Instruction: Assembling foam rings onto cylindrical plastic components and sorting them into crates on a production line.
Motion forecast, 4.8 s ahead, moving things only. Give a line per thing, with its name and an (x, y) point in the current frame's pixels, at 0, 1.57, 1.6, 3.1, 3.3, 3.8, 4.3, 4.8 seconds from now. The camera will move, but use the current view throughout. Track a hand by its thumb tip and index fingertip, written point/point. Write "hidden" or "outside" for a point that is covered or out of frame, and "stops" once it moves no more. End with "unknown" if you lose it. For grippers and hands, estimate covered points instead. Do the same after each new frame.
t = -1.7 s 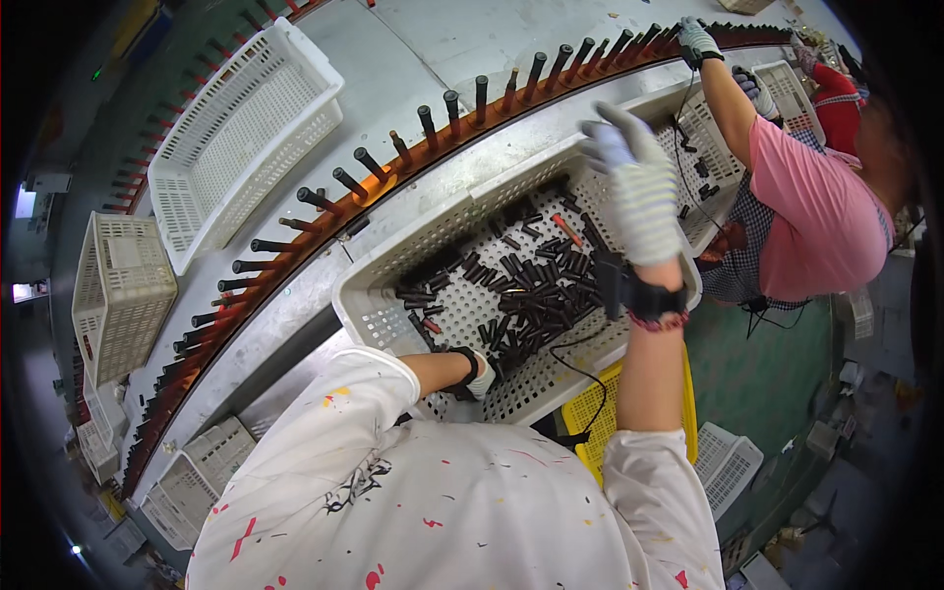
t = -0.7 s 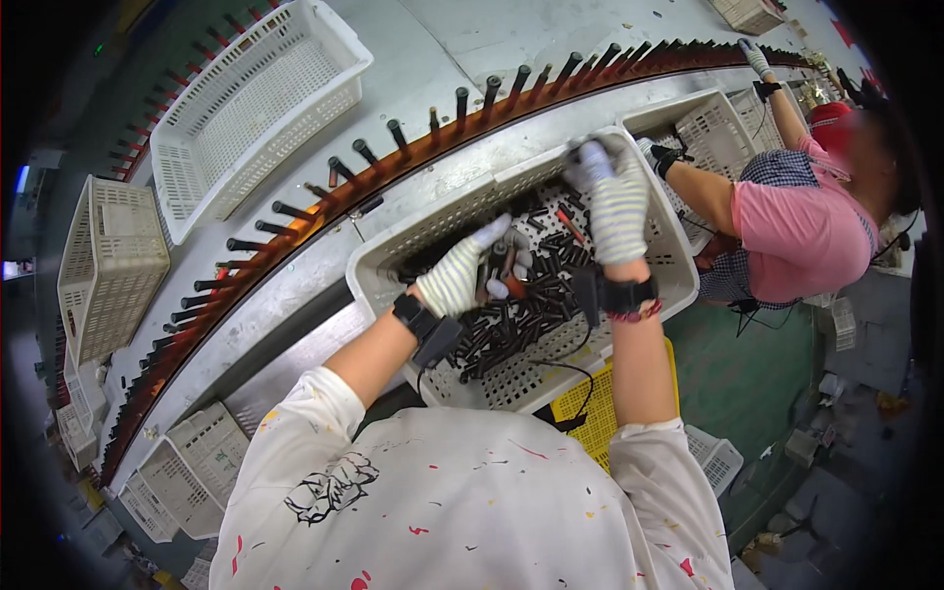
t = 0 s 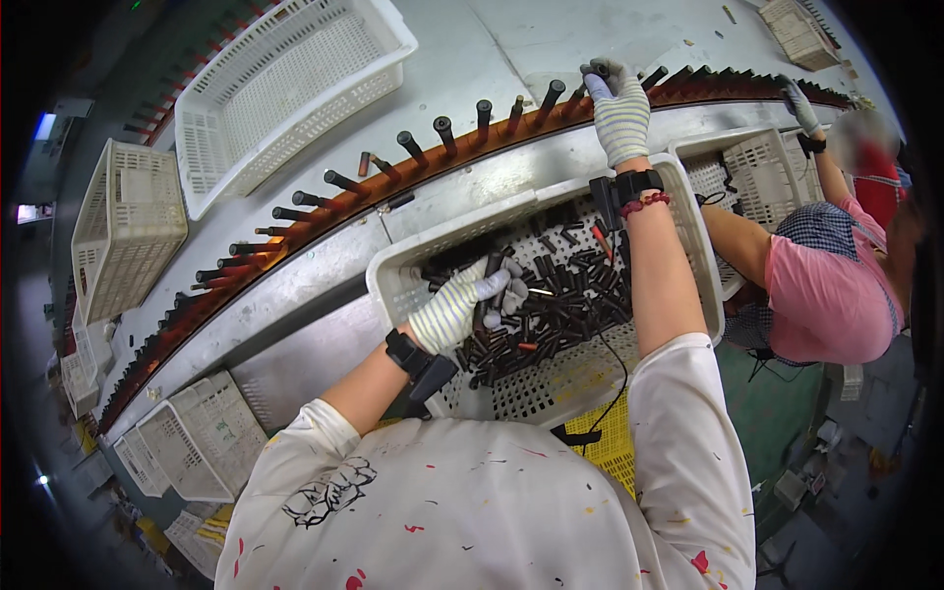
handful of dark plastic tubes: (497, 289) (488, 308) (496, 302) (471, 326) (486, 330) (484, 288) (521, 263) hidden
black plastic tube: hidden (648, 68) (642, 69) (697, 69) (690, 70) (626, 70) hidden hidden
black plastic tube: hidden hidden hidden hidden hidden hidden (544, 215) (720, 122)
left hand: (507, 272)/(519, 274) (512, 284)/(519, 281) (508, 277)/(516, 276) (497, 295)/(506, 291) (493, 315)/(502, 310) (487, 277)/(495, 255) (535, 228)/(548, 238) (509, 321)/(525, 275)
right hand: (591, 75)/(593, 62) (634, 65)/(643, 61) (621, 63)/(630, 59) (686, 59)/(692, 54) (679, 61)/(684, 56) (612, 71)/(617, 67) (549, 230)/(535, 220) (710, 113)/(718, 107)

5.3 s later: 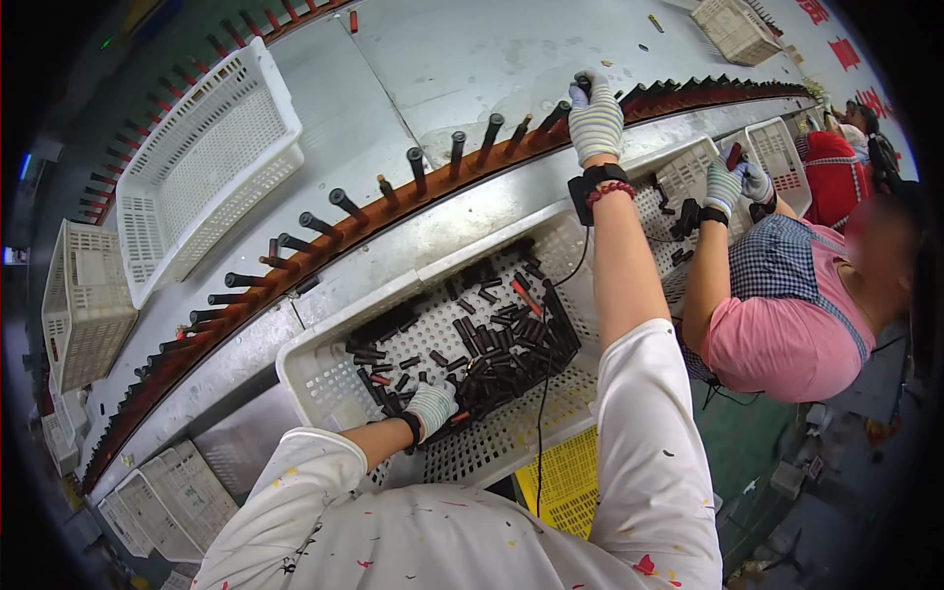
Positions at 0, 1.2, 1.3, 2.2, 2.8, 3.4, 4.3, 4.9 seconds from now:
handful of dark plastic tubes: hidden hidden hidden (428, 393) (417, 392) (391, 383) (388, 385) (403, 365)
black plastic tube: hidden (426, 312) (429, 312) (583, 105) (506, 128) hidden hidden hidden
black plastic tube: hidden hidden hidden hidden hidden hidden (397, 342) (506, 130)
left hand: (446, 409)/(445, 403) (439, 319)/(444, 303) (447, 314)/(447, 303) (443, 395)/(455, 384) (430, 397)/(441, 385) (407, 384)/(418, 367) (390, 366)/(406, 319) (412, 377)/(420, 357)
right hand: (576, 88)/(582, 76) (442, 330)/(445, 302) (448, 321)/(453, 300) (575, 117)/(586, 103) (498, 122)/(502, 120) (406, 163)/(411, 148) (411, 335)/(402, 327) (498, 136)/(503, 119)

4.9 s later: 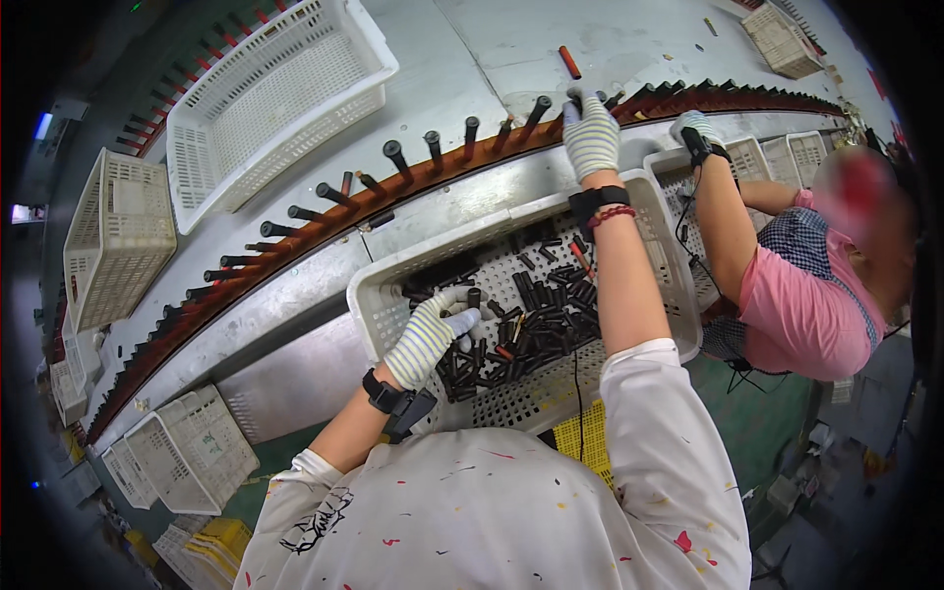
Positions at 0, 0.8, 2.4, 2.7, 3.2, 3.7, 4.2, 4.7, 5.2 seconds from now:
handful of dark plastic tubes: (469, 304) hidden (511, 292) (514, 304) (477, 306) (450, 252) (483, 277) (478, 284) (471, 302)
black plastic tube: hidden hidden (524, 258) (649, 157) (664, 91) (602, 91) hidden hidden hidden
black plastic tube: hidden hidden hidden hidden hidden hidden (500, 270) (587, 177) (661, 81)
left hand: (479, 315)/(485, 297) (497, 340)/(516, 319) (522, 260)/(527, 272) (525, 303)/(534, 300) (495, 301)/(500, 296) (437, 240)/(449, 226) (485, 251)/(493, 240) (491, 274)/(498, 266) (483, 291)/(490, 287)
right hand: (568, 104)/(573, 90) (612, 132)/(618, 124) (540, 259)/(530, 246) (646, 157)/(656, 142) (647, 83)/(658, 86) (598, 95)/(606, 86) (514, 280)/(505, 238) (589, 174)/(591, 155) (651, 79)/(653, 73)

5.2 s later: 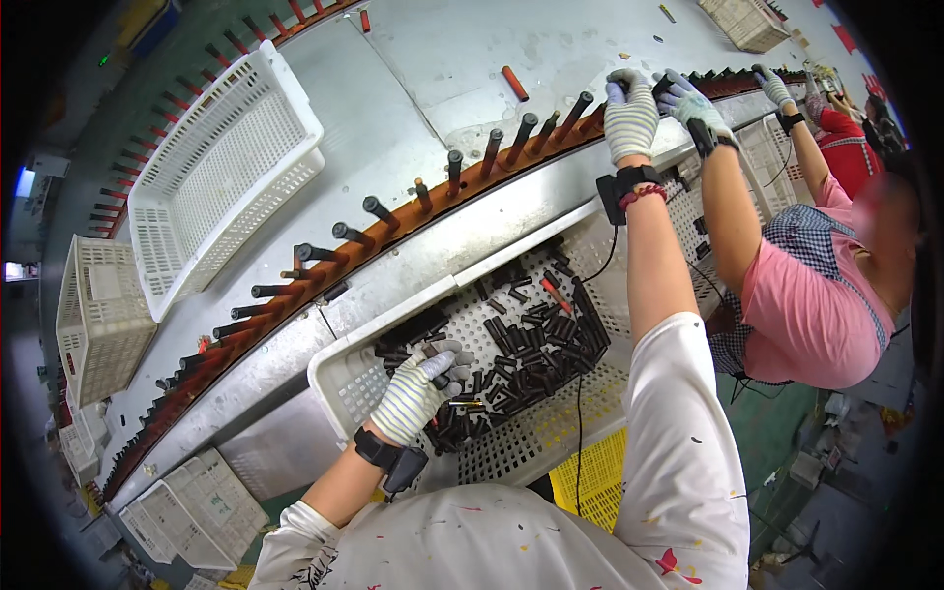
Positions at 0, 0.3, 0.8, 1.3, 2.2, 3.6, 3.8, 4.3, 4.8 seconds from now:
handful of dark plastic tubes: (438, 366) (438, 366) hidden hidden hidden (374, 425) (340, 422) (345, 417) (391, 414)
black plastic tube: (622, 86) (589, 109) hidden hidden hidden hidden hidden hidden hidden
black plastic tube: hidden hidden hidden hidden hidden hidden hidden (360, 398) (500, 248)
left hand: (449, 354)/(457, 347) (450, 358)/(458, 348) (471, 366)/(474, 350) (458, 386)/(473, 353) (443, 428)/(452, 413) (391, 411)/(397, 404) (343, 403)/(370, 400) (327, 400)/(371, 397) (414, 407)/(414, 405)
right hand: (611, 85)/(613, 77) (580, 109)/(586, 102) (461, 359)/(455, 338) (504, 420)/(516, 388) (562, 418)/(578, 403) (450, 157)/(466, 155) (388, 176)/(406, 169) (358, 409)/(355, 381) (493, 260)/(490, 238)

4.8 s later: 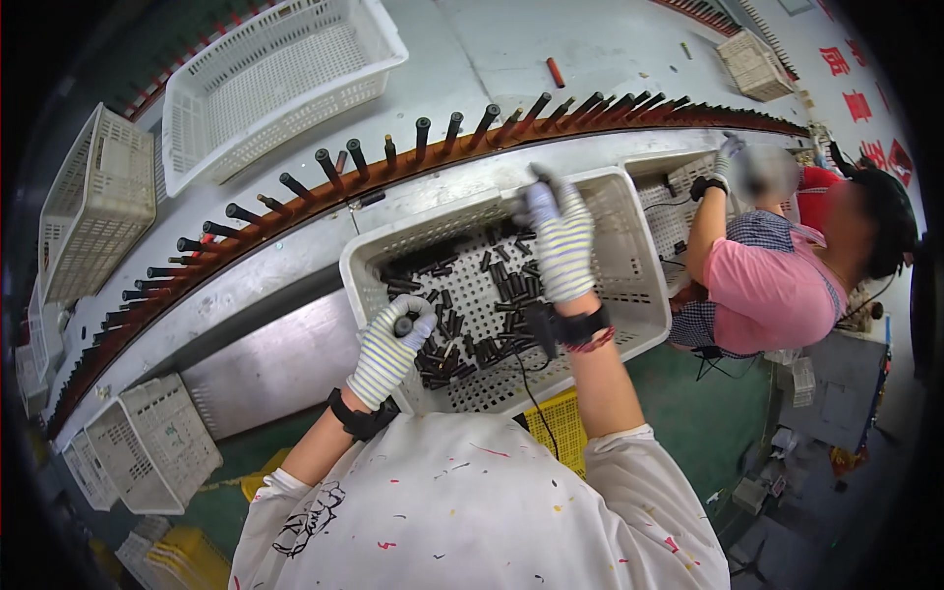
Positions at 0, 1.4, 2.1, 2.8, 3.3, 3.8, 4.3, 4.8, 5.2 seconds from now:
handful of dark plastic tubes: (406, 323) (341, 307) (394, 304) (395, 285) (415, 296) (423, 348) (420, 348) (408, 360) (403, 365)
black plastic tube: hidden hidden (480, 185) (501, 109) hidden hidden hidden hidden hidden
black plastic tube: hidden hidden hidden hidden (424, 236) (603, 100) (526, 101) (517, 91) (470, 96)
left hand: (431, 317)/(430, 317) (343, 278)/(356, 255) (410, 272)/(427, 273) (413, 260)/(426, 276) (439, 290)/(439, 288) (442, 336)/(454, 318) (431, 323)/(447, 321) (422, 334)/(437, 326) (421, 359)/(422, 321)
right hand: (536, 186)/(532, 173) (410, 116)/(422, 109) (474, 192)/(476, 172) (491, 112)/(497, 102) (420, 252)/(423, 230) (589, 92)/(601, 88) (510, 101)/(515, 91) (496, 91)/(504, 82) (457, 99)/(461, 89)

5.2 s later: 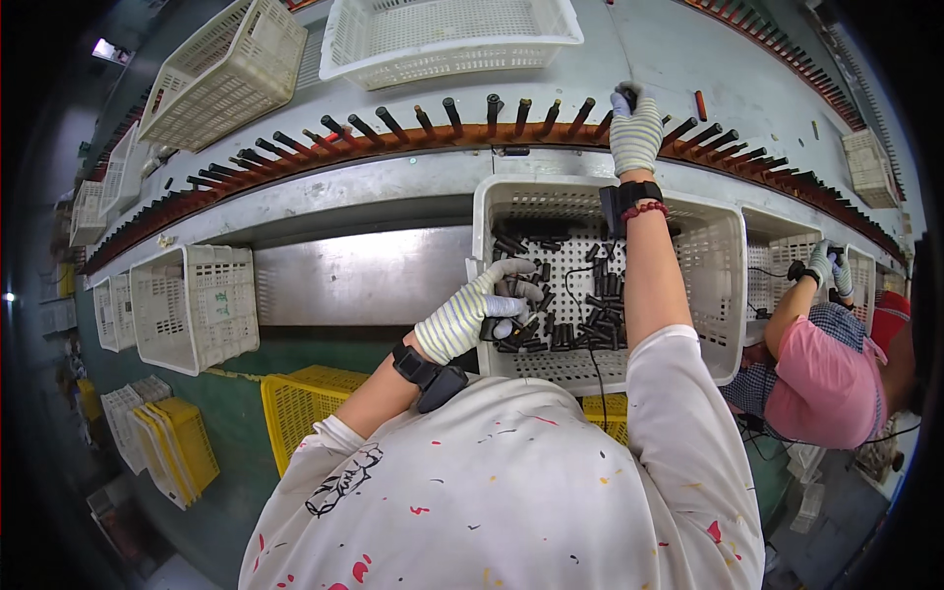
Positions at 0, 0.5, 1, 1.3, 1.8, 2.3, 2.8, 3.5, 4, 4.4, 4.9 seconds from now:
handful of dark plastic tubes: (503, 302) (493, 294) (477, 257) (520, 263) (528, 268) (529, 258) (550, 245) hidden hidden hidden hidden
black plastic tube: (628, 96) (566, 87) hidden hidden hidden hidden hidden hidden hidden hidden hidden
black plastic tube: hidden hidden (505, 237) (648, 167) (625, 111) hidden hidden hidden hidden hidden hidden
black plastic tube: hidden hidden hidden hidden hidden hidden (577, 215) (712, 130) (671, 130) hidden hidden
black plastic tube: hidden hidden hidden hidden hidden hidden hidden hidden hidden (608, 240) (724, 199)
left hand: (526, 300)/(534, 271) (511, 290)/(520, 278) (498, 247)/(502, 250) (539, 254)/(546, 256) (536, 268)/(539, 269) (530, 256)/(538, 266) (557, 213)/(566, 245) (524, 343)/(525, 340) (549, 321)/(548, 318) (611, 240)/(612, 243) (551, 332)/(560, 310)
right hand: (617, 94)/(622, 88) (558, 88)/(565, 79) (500, 242)/(494, 228) (640, 157)/(638, 152) (622, 110)/(633, 115) (566, 110)/(573, 101) (572, 225)/(565, 215) (698, 125)/(708, 118) (650, 157)/(654, 145) (621, 235)/(611, 223) (723, 199)/(719, 191)

